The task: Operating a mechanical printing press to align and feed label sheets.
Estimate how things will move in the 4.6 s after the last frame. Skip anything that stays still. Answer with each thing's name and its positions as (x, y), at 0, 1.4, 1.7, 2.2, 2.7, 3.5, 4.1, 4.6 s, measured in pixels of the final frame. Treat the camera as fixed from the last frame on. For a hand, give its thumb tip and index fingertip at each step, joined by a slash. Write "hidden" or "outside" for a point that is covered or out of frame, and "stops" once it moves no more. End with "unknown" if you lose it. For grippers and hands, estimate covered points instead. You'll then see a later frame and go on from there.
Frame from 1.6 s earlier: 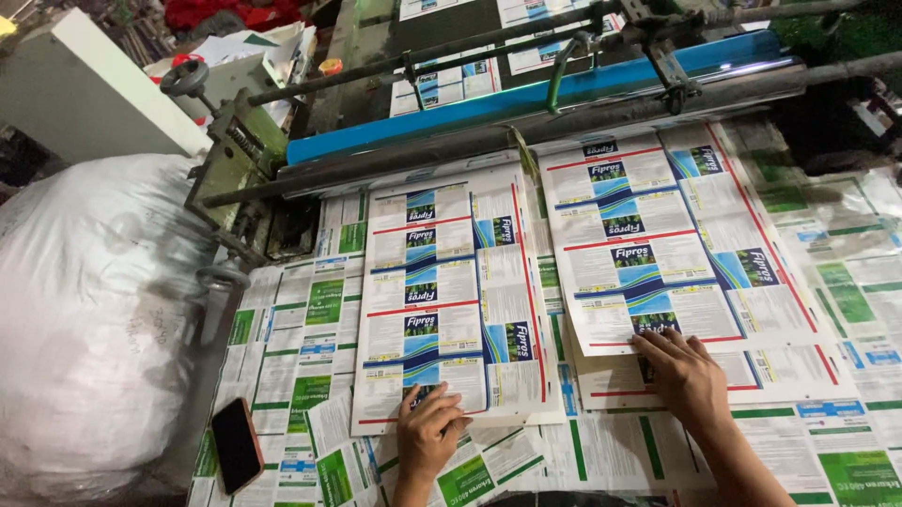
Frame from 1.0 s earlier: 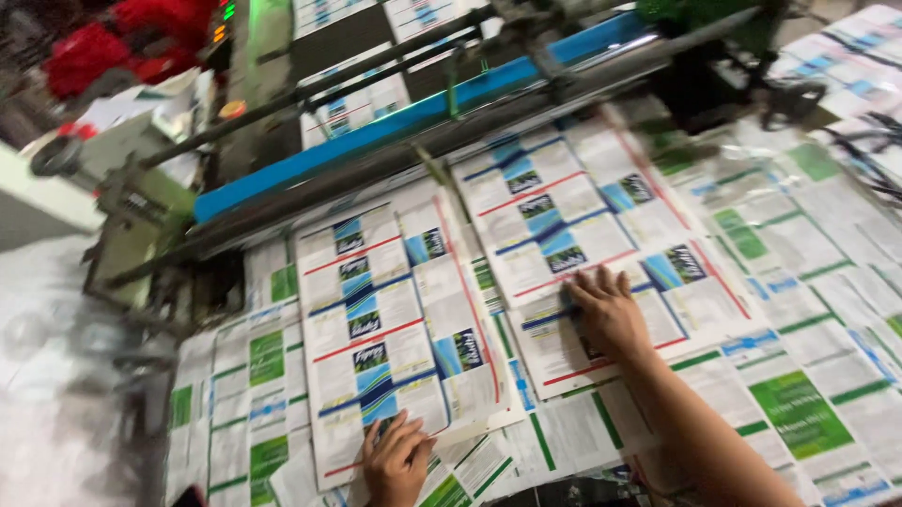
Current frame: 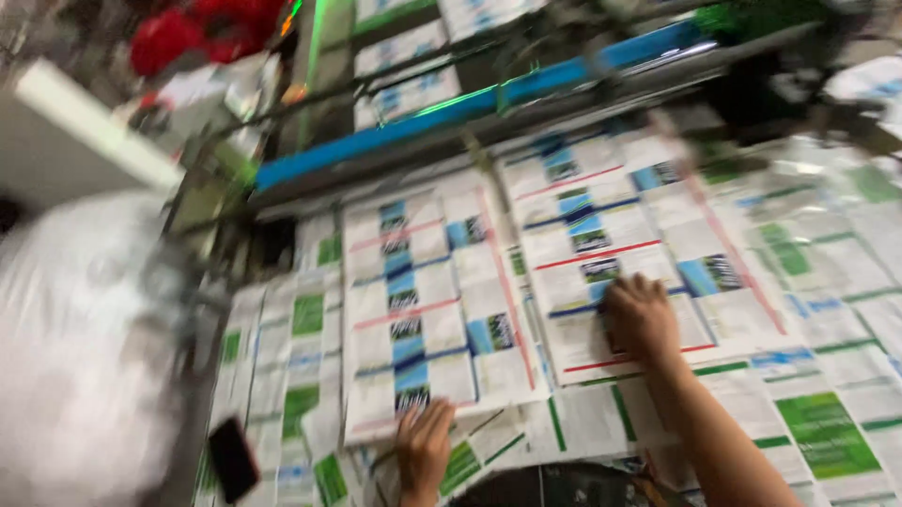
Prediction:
Fipros label sheet: (430, 303) (407, 107) stops
Fipros label sheet: (634, 265) (634, 265) (634, 265) (649, 259) (650, 236) (605, 224) (610, 210) (504, 69)
left hand: (438, 422)/(450, 407) (438, 383)/(440, 372) (447, 421)/(445, 395) (445, 419)/(444, 404) (439, 418)/(439, 410) (438, 412)/(439, 405) (445, 422)/(443, 414) (444, 413)/(439, 410)
right hand: (613, 313)/(612, 296) (605, 299)/(604, 287) (624, 347)/(609, 311) (624, 362)/(621, 350) (641, 339)/(636, 336) (634, 343)/(607, 316) (619, 310)/(601, 287) (619, 307)/(600, 287)

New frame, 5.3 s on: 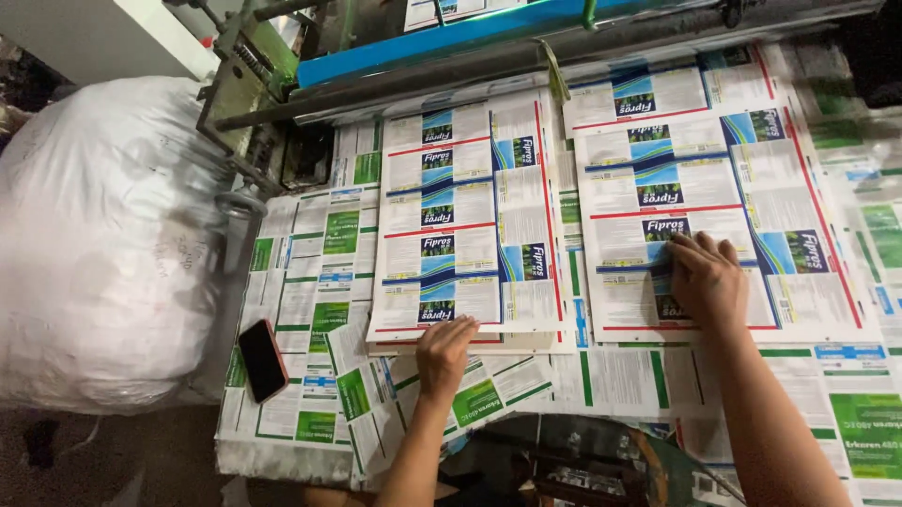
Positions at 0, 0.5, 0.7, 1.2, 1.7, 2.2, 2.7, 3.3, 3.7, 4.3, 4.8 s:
Fipros label sheet: (468, 218) (460, 193) (464, 192) outside stops
Fipros label sheet: (705, 225) (705, 225) (705, 225) (705, 225) (705, 225) (721, 206) (702, 189) (709, 173) (704, 149) (691, 94) (691, 94)
Fipros label sheet: (486, 342) (486, 342) (486, 342) (486, 342) (486, 342) (486, 342) (486, 342) (486, 342) (486, 342) (507, 229) (481, 230)
left hand: (464, 325)/(475, 322) (454, 290)/(466, 284) (457, 282)/(467, 274) (465, 329)/(461, 312) (468, 360)/(459, 329) (467, 338)/(465, 326) (469, 345)/(465, 331) (472, 345)/(465, 333) (469, 344)/(465, 330) (451, 317)/(448, 318) (449, 338)/(458, 334)
right hand: (681, 252)/(670, 244) (678, 252)/(666, 244) (675, 261)/(665, 247) (656, 303)/(661, 260) (667, 340)/(663, 306) (712, 333)/(679, 313) (698, 322)/(669, 295) (686, 302)/(665, 277) (678, 272)/(657, 242) (677, 266)/(659, 235) (677, 261)/(661, 246)

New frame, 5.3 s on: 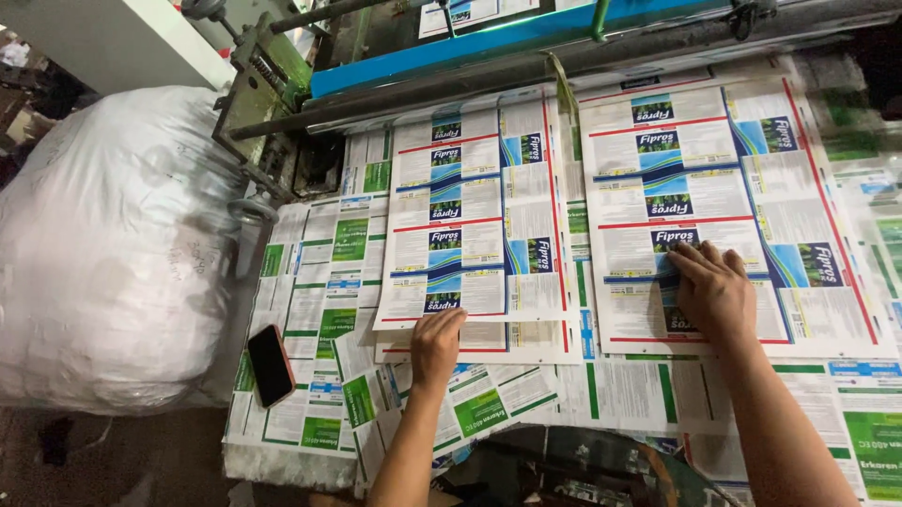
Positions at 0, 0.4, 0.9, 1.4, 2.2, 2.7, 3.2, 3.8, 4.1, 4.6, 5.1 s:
Fipros label sheet: (476, 211) (475, 194) (484, 17) (484, 17) (484, 17) (484, 17) (484, 17) (484, 17) hidden hidden hidden
Fipros label sheet: (712, 221) (712, 221) (712, 221) (712, 221) (717, 211) (702, 196) (702, 176) outside stops
Fipros label sheet: (482, 341) (482, 341) (482, 341) (482, 341) (482, 341) (482, 341) (482, 341) (485, 237) (477, 229) (474, 231) (476, 198)
left hand: (452, 319)/(463, 313) (456, 287)/(462, 280) (482, 300)/(474, 284) (480, 302)/(474, 296) (506, 364)/(476, 294) (504, 355)/(487, 307) (504, 355)/(488, 308) (493, 340)/(489, 319) (469, 301)/(466, 301) (474, 332)/(484, 333) (469, 283)/(479, 280)
right hand: (686, 267)/(673, 255) (687, 271)/(673, 252) (669, 274)/(668, 255) (667, 354)/(663, 307) (713, 328)/(683, 319) (697, 328)/(671, 308) (686, 301)/(666, 275) (678, 268)/(676, 247) (681, 266)/(682, 256) stops

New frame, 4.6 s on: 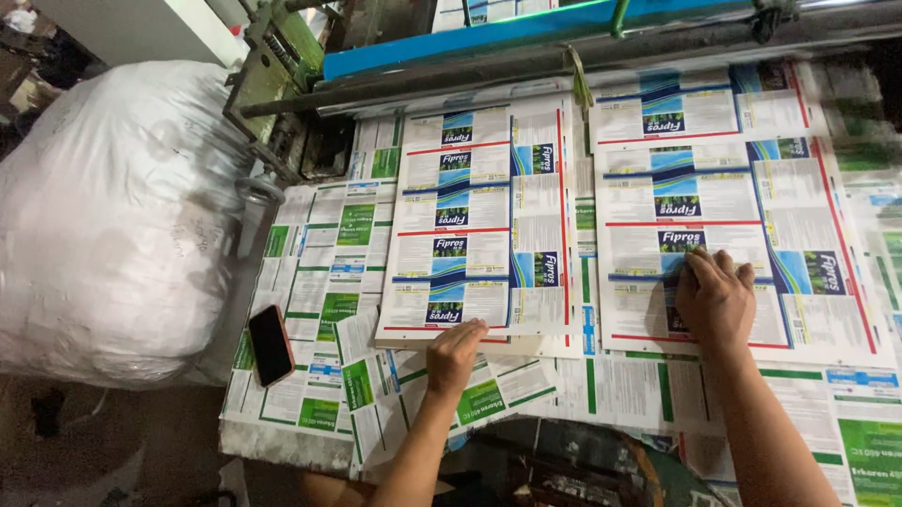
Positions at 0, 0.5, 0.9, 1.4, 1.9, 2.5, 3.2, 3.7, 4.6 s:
Fipros label sheet: (479, 223) (482, 189) (483, 172) outside stops
Fipros label sheet: (726, 246) (726, 246) (726, 246) (726, 246) (726, 246) (723, 201) (704, 203) (714, 181) outside
Fipros label sheet: (500, 345) (500, 345) (500, 345) (500, 345) (500, 345) (500, 345) (500, 345) (500, 345) (473, 215)
left hand: (473, 325)/(483, 327) (470, 276)/(481, 273) (484, 275)/(491, 267) (503, 362)/(500, 320) (502, 356)/(498, 320) (493, 343)/(486, 340) (493, 344)/(486, 341) (494, 342)/(487, 340) (468, 324)/(483, 320)
right hand: (687, 267)/(691, 260) (688, 268)/(691, 258) (687, 267)/(690, 261) (672, 322)/(689, 285) (682, 359)/(686, 316) (720, 309)/(715, 300) (702, 338)/(679, 307) (689, 302)/(669, 270) (692, 270)/(686, 251)

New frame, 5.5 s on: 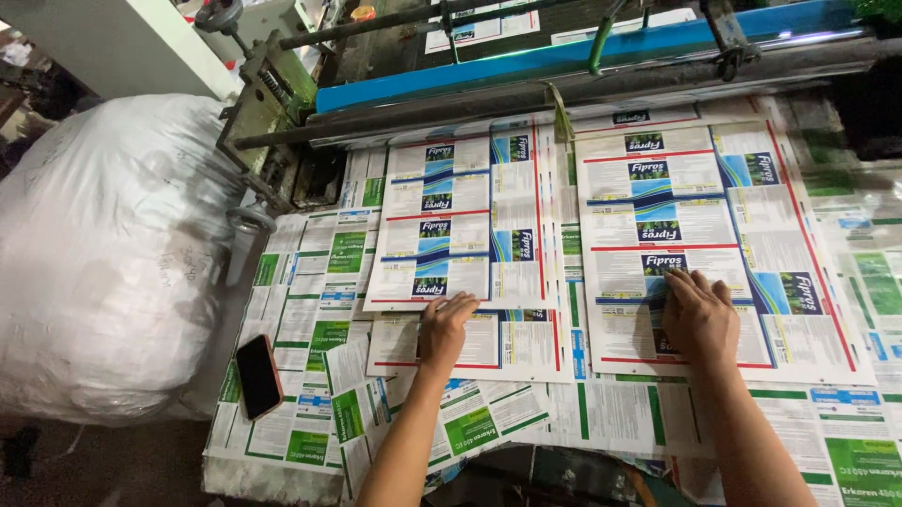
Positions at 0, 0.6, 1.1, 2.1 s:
Fipros label sheet: (465, 218) (476, 182) stops
Fipros label sheet: (476, 345) (476, 345) (476, 345) (492, 269)
left hand: (457, 309)/(475, 301) (482, 385)/(472, 354) (475, 383)/(469, 362) (456, 369)/(458, 371)
right hand: (673, 289)/(670, 275) (686, 364)/(674, 328) (684, 383)/(678, 358) (700, 365)/(682, 350)

